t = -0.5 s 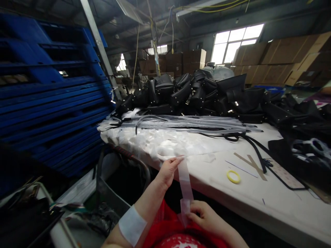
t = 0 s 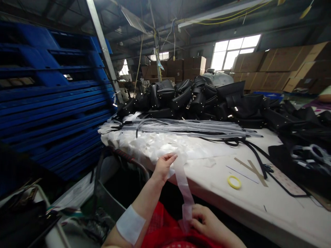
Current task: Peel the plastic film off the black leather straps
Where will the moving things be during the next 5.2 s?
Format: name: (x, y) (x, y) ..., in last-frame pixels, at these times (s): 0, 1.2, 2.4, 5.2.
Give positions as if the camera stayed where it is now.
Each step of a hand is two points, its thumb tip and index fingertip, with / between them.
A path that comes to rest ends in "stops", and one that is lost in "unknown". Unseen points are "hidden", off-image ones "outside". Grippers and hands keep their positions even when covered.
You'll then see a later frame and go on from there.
translucent plastic sleeve: (185, 190) (193, 186) hidden hidden
left hand: (178, 155)/(177, 156) (199, 188)/(202, 181) unknown
right hand: (190, 218)/(189, 227) (194, 185)/(190, 187) (190, 127)/(189, 128) (182, 131)/(180, 128)

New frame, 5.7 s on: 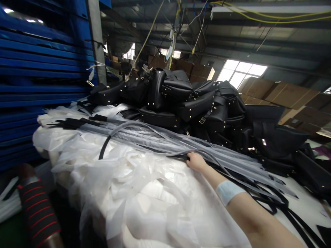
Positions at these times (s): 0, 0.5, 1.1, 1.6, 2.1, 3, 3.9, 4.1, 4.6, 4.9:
pair of black leather straps: (207, 164) (223, 164) (316, 232) outside hidden hidden hidden hidden hidden hidden
right hand: (188, 160)/(187, 159) (211, 167)/(211, 167) (330, 239)/(308, 223) outside unknown

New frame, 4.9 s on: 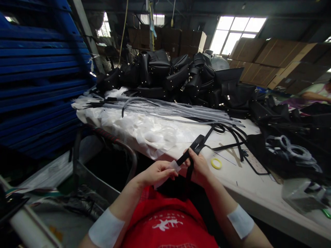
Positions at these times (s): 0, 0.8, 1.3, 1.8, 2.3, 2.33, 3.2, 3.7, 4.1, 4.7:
translucent plastic sleeve: (165, 175) (163, 181) (165, 182) (165, 188) (166, 191) (166, 191) (158, 191) (168, 186) (171, 188) (171, 187)
pair of black leather straps: (197, 146) (209, 157) (207, 155) (202, 156) (195, 157) (194, 158) (193, 156) (196, 154) (190, 157) (187, 162)
left hand: (176, 171)/(177, 177) (177, 173)/(176, 172) (177, 180)/(176, 179) (180, 171)/(181, 181) (181, 169)/(185, 164) (181, 170)/(184, 162) (179, 166)/(180, 177) (181, 164)/(181, 175) (183, 163)/(182, 173) (184, 161)/(182, 171)
right hand: (190, 148)/(184, 156) (242, 141)/(227, 153) (246, 140)/(229, 149) (219, 143)/(206, 152) (197, 151)/(192, 148) (197, 150)/(193, 150) (204, 133)/(203, 142) (205, 135)/(203, 144) (192, 144)/(190, 153) (192, 144)/(189, 154)

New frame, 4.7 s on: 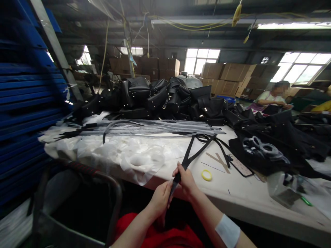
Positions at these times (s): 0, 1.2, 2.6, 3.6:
translucent plastic sleeve: (163, 215) (160, 217) (173, 165) (173, 172)
pair of black leather straps: (176, 180) (173, 180) (176, 157) (173, 169)
left hand: (173, 181)/(173, 192) (171, 181)/(172, 192) (192, 106)/(197, 125) (194, 98)/(198, 119)
right hand: (179, 160)/(177, 171) (180, 156)/(176, 167) (210, 56)/(193, 87) (205, 82)/(191, 88)

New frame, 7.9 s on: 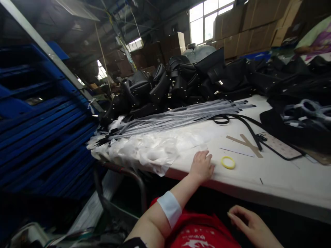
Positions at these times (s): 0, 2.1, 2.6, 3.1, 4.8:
translucent plastic sleeve: hidden (163, 150) (153, 152) (169, 164) (162, 194)
left hand: (215, 165)/(213, 155) (167, 151)/(168, 153) (153, 148)/(154, 149) (195, 180)/(195, 183) (204, 213)/(202, 207)

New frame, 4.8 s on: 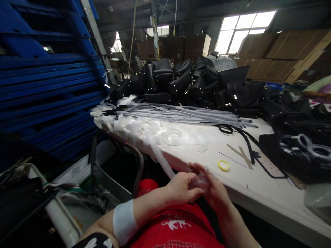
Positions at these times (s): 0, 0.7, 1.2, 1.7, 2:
translucent plastic sleeve: (169, 169) (190, 185) (176, 175) (175, 179) (181, 179)
left hand: (202, 191)/(199, 188) (189, 175)/(186, 182) (183, 150)/(187, 155) (185, 155)/(190, 159) (187, 159)/(189, 163)
right hand: (208, 172)/(196, 165) (213, 165)/(202, 163) (171, 191)/(168, 197) (176, 185)/(174, 175) (183, 174)/(179, 179)

